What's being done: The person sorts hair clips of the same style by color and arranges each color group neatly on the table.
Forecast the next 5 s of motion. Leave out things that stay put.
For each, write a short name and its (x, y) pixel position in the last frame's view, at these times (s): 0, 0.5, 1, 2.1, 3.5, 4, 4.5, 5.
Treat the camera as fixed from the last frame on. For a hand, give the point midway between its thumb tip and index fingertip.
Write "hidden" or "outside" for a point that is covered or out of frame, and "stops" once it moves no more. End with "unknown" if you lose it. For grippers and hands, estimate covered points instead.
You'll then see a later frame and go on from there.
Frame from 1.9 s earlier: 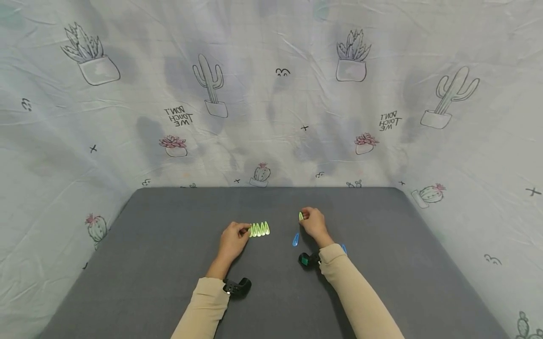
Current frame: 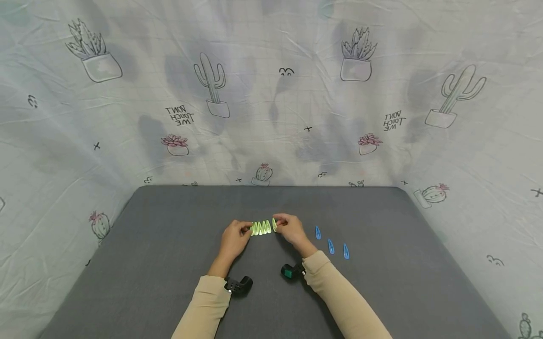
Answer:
blue hair clip: (298, 239) (298, 239) (298, 239) (298, 239) (300, 235) (299, 237) (298, 239) (284, 242)
left hand: (249, 229) (249, 230) (249, 230) (285, 233) (299, 236) (298, 237) (297, 238) (281, 240)
right hand: (272, 224) (271, 225) (274, 222) (327, 235) (344, 249) stops

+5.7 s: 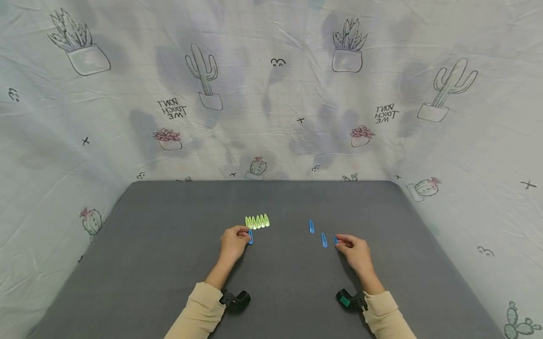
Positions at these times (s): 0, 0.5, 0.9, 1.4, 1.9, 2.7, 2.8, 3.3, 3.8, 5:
blue hair clip: (336, 241) (336, 241) (336, 241) (336, 241) (336, 241) (336, 241) (336, 241) (336, 241) (337, 241) (280, 242)
right hand: (336, 242) (336, 242) (335, 242) (335, 242) (335, 241) (335, 242) (335, 242) (336, 242) (336, 242) (277, 240)

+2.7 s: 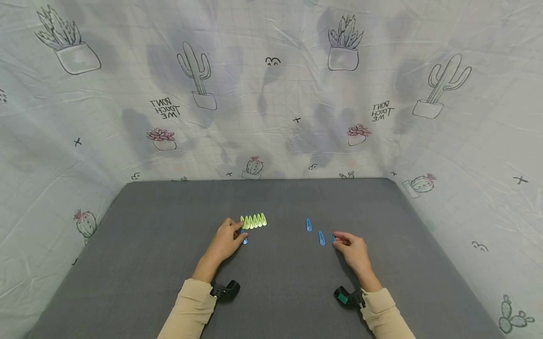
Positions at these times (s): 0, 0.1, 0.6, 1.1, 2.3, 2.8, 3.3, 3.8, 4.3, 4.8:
blue hair clip: (333, 239) (333, 239) (333, 239) (334, 239) (277, 241) (257, 239) (249, 237) stops
left hand: (242, 230) (242, 230) (243, 231) (242, 231) (242, 238) stops
right hand: (333, 240) (333, 240) (333, 240) (333, 240) (275, 239) (253, 237) (246, 235) (248, 233) (273, 230) (301, 230)

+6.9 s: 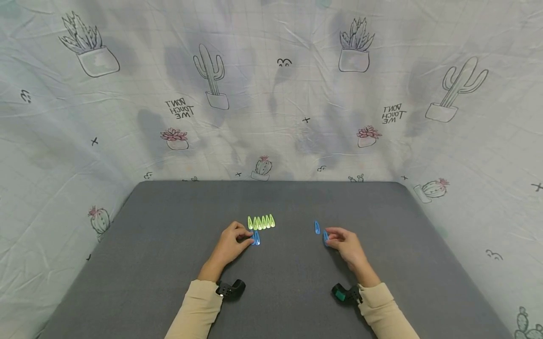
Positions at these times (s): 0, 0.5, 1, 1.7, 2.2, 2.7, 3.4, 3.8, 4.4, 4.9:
blue hair clip: (326, 237) (298, 239) (274, 240) (261, 237) stops
right hand: (324, 238) (296, 239) (273, 239) (259, 235) (258, 235) (276, 227) (310, 224) (314, 226) (309, 227) unknown

